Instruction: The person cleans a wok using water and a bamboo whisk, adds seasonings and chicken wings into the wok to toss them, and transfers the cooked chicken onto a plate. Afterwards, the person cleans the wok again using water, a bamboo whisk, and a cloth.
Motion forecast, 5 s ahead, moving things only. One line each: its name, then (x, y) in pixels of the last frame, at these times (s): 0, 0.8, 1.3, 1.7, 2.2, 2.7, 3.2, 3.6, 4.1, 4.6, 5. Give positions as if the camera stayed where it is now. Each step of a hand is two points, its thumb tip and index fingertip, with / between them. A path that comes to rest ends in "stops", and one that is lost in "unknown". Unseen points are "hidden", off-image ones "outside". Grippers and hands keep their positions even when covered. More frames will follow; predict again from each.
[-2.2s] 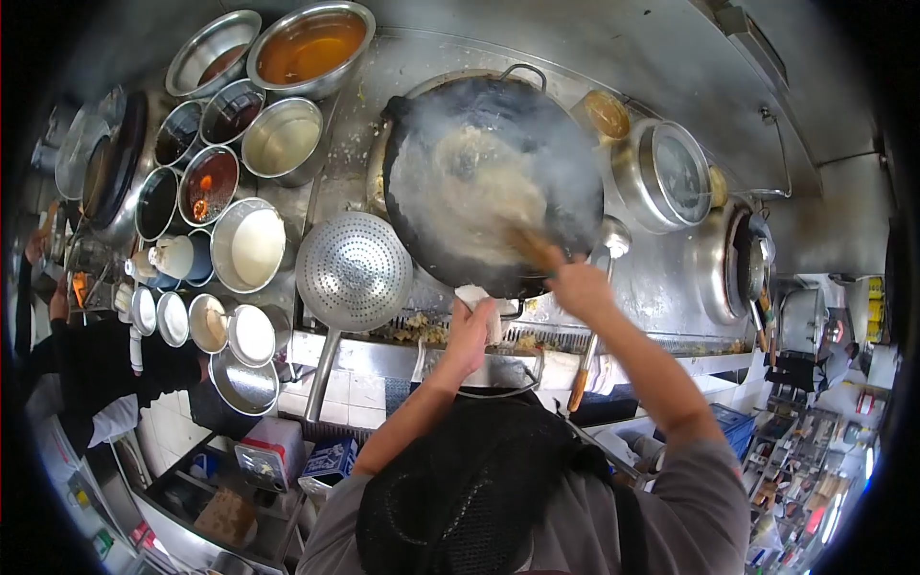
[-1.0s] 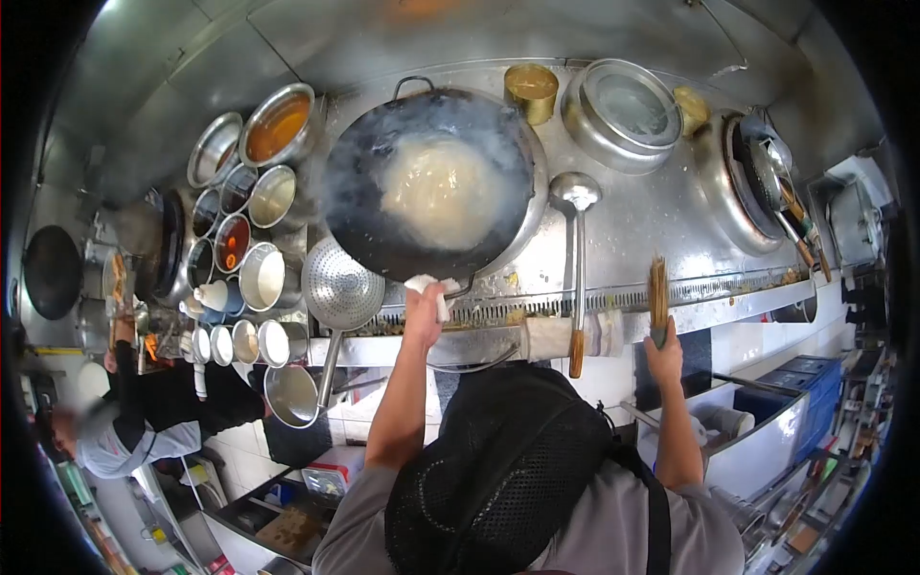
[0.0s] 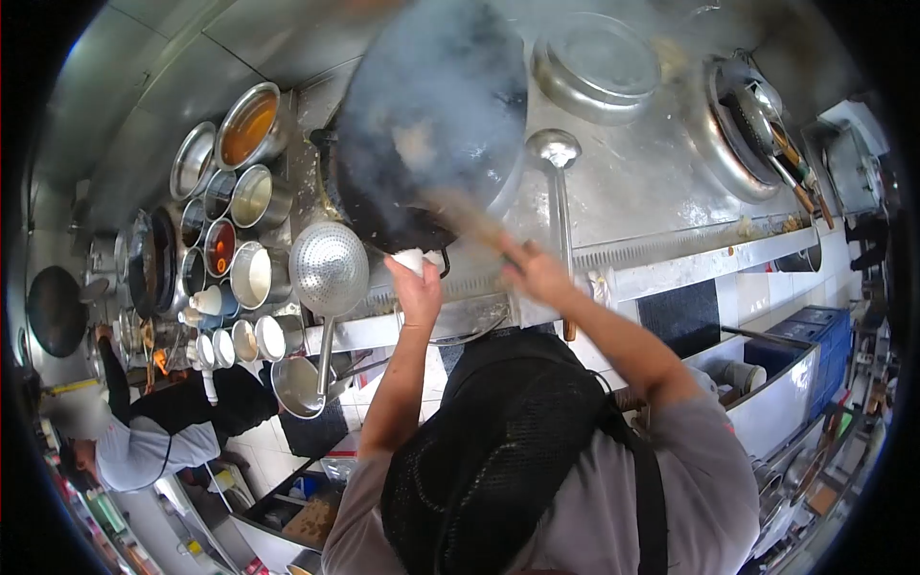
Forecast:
black two-handled wok: (428, 126) (403, 151) stops
bamboo whisk with green grip: (471, 224) (530, 244) stops
small white cloth: (410, 262) (362, 306) (360, 320) stops
long steel ladle with wooden handle: (562, 216) (575, 198) (612, 158) (622, 105) (611, 103) (628, 97) (624, 62) (641, 107) (583, 115) (642, 102) (645, 109)
left hand: (429, 256)/(403, 246) (360, 296)/(362, 289) (364, 324)/(338, 320) (525, 149)/(508, 130) (651, 56)/(628, 49) (585, 147)/(575, 134) (443, 218)/(430, 208) (460, 229)/(455, 220) (473, 102)/(466, 98) (376, 178)/(375, 169) (479, 116)/(470, 110)
right hand: (506, 263)/(501, 228) (569, 225)/(585, 201) (610, 181)/(619, 169) (624, 95)/(617, 104) (615, 131)/(615, 126) (633, 101)/(630, 102) (626, 76)/(630, 62) (651, 109)/(646, 114) (611, 131)/(596, 121) (641, 105)/(640, 107) (666, 107)/(658, 107)

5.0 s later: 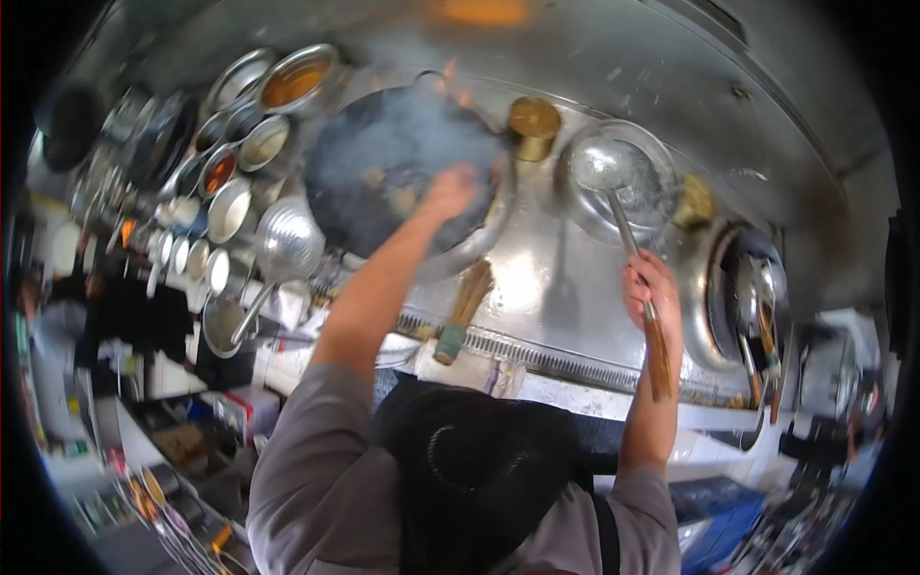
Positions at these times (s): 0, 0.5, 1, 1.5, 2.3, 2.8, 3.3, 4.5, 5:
bamboo whisk with green grip: (464, 312) (464, 312) (464, 308) (630, 324) (512, 321) (358, 196) (371, 200) (393, 229) (337, 141)
small white cloth: (293, 303) (296, 300) (299, 296) (279, 282) (307, 274) (351, 254) (354, 267) stops
long steel ladle with wooden handle: (628, 244) (558, 281) (524, 301) stops
left hand: (474, 179)/(471, 170) (327, 222)/(331, 204) (306, 307)/(296, 289) (284, 278)/(294, 257) (299, 255)/(324, 262) (365, 261)/(363, 247) (365, 266)/(367, 255) (361, 261)/(362, 249) (359, 267)/(359, 254)
right hand: (638, 255)/(632, 252) (554, 328)/(563, 302) (445, 326)/(481, 308) (557, 332)/(616, 347) (494, 358)/(525, 339) (372, 216)/(380, 195) (382, 223)/(391, 196) (416, 253)/(411, 224) (322, 150)/(351, 149)

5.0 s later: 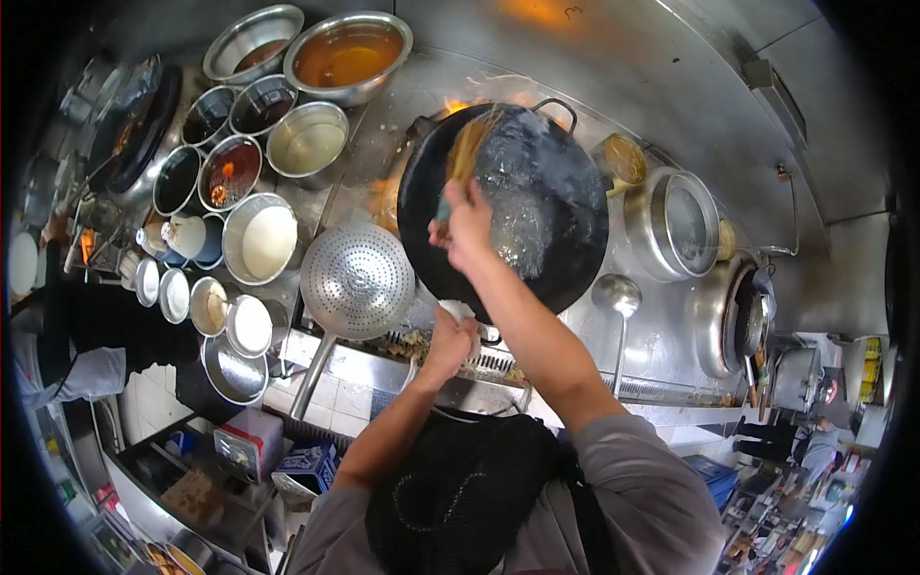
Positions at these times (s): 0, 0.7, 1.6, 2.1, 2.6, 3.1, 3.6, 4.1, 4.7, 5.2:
bamboo whisk with green grip: (461, 165) (536, 279) (507, 286) (462, 239) (483, 245) (505, 264) (505, 285) (524, 296) (572, 247) (481, 285)
left hand: (470, 321)/(460, 302) (476, 323)/(472, 305) (476, 324)/(474, 309) (477, 321)/(469, 307) (476, 326)/(470, 307) (472, 320)/(466, 299) (470, 317)/(463, 300) (472, 317)/(466, 304) (472, 325)/(469, 307) (477, 327)/(478, 314)
right hand: (449, 179)/(467, 175) (547, 300)/(541, 266) (524, 318)/(528, 276) (479, 278)/(482, 253) (494, 277)/(500, 247) (520, 292)/(529, 264) (525, 315)/(530, 282) (551, 323)/(548, 290) (579, 280)/(586, 241) (512, 320)/(503, 278)

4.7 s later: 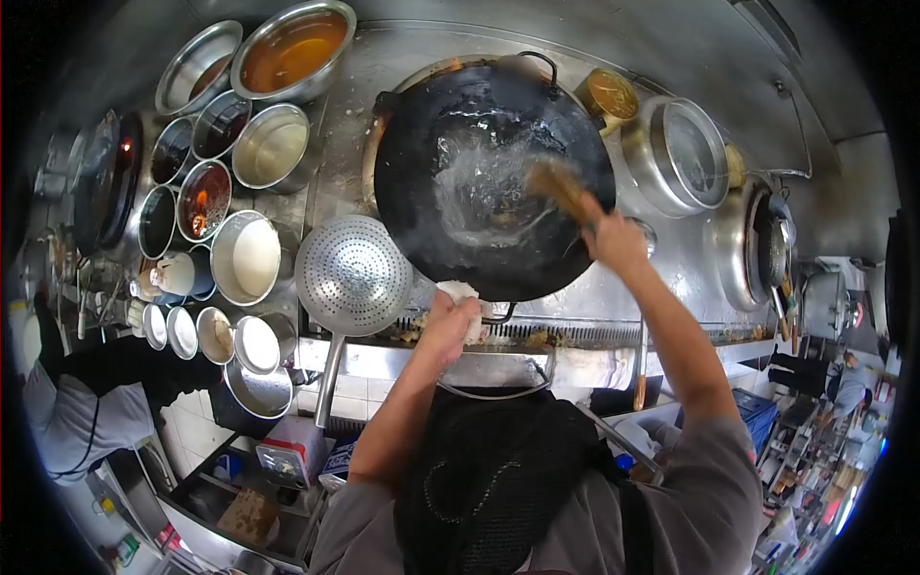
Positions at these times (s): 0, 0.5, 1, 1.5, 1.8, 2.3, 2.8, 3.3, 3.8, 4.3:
black two-handled wok: (493, 180) (493, 181) (492, 179) (495, 183) (502, 182) (507, 190) (543, 189) (608, 197) (505, 183) (497, 173)
bamboo whisk with green grip: (571, 197) (478, 257) (437, 194) (462, 153) (557, 246) (615, 352) (654, 268) (670, 284) (729, 258) (619, 356)
small white cloth: (461, 300) (466, 302) (467, 302) (468, 302) (462, 299) (459, 306) (505, 336) (521, 332) (462, 293) (467, 304)
left hand: (476, 300)/(471, 281) (483, 301)/(481, 287) (483, 302)/(480, 285) (486, 303)/(481, 288) (481, 297)/(473, 279) (476, 304)/(474, 291) (523, 334)/(498, 309) (530, 333)/(510, 311) (476, 289)/(464, 273) (483, 302)/(465, 278)
right hand: (585, 231)/(585, 188) (517, 289)/(500, 245) (459, 242)/(461, 203) (471, 193)/(480, 162) (579, 262)/(572, 224) (607, 389)/(637, 365) (662, 305)/(649, 270) (673, 332)/(660, 281) (700, 297)/(741, 279) (605, 393)/(632, 366)

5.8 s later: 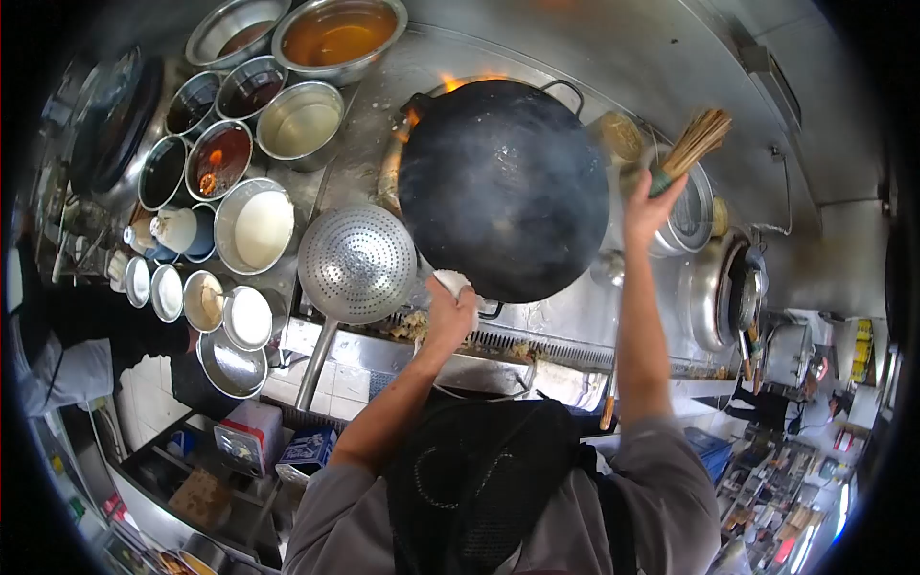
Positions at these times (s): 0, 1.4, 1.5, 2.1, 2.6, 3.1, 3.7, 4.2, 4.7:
bamboo whisk with green grip: (687, 152) (494, 215) (481, 269) (570, 346) (560, 353) stops
small white cloth: (454, 286) (452, 291) (451, 293) (376, 355) stops
long steel ladle with wooden handle: (615, 331) (615, 331) (615, 331) (615, 331) (612, 300) (720, 239) (693, 244) (637, 305) (622, 352)
left hand: (467, 285)/(451, 273) (469, 287)/(435, 265) (469, 288)/(436, 268) (390, 358)/(373, 338) (375, 367)/(335, 357) (428, 448)/(408, 453) (446, 466)/(433, 471) (397, 426)/(379, 420) (366, 406)/(356, 403)
right hand: (647, 168)/(686, 169) (497, 251)/(505, 213) (521, 306)/(503, 262) (551, 378)/(578, 361) (605, 332)/(616, 315) (684, 279)/(684, 261) (665, 278)/(668, 266) (617, 351)/(626, 336) (605, 387)/(621, 372)

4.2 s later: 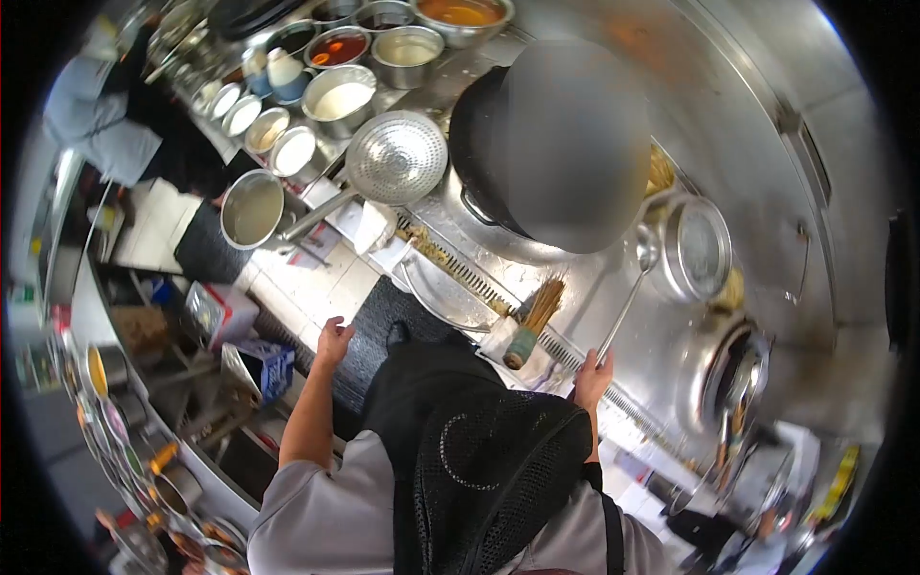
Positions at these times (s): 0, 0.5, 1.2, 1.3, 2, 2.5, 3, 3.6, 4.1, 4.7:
long steel ladle with wooden handle: (625, 309) (595, 352) hidden hidden hidden (580, 254) (618, 272) (612, 216) (561, 219) (564, 270)
small steel seasoning bowl: (222, 560) (222, 560) (222, 560) (222, 560) (227, 550) (195, 452) (515, 156) (423, 166) (299, 552) hidden
left hand: (352, 324)/(340, 316) (336, 311)/(328, 308) (372, 296)/(368, 286) (339, 302)/(331, 292) (238, 553)/(244, 551) (210, 470)/(202, 466) (465, 171)/(469, 154) (393, 184)/(388, 182) (308, 554)/(310, 550) (229, 536)/(233, 527)
right hand: (592, 348)/(606, 341) (567, 381)/(589, 377) (592, 381)/(607, 373) (607, 356)/(622, 345) (538, 299)/(553, 273) (561, 302)/(575, 281) (613, 327)/(629, 302) (624, 284)/(634, 257) (577, 262)/(577, 235) (580, 312)/(580, 285)

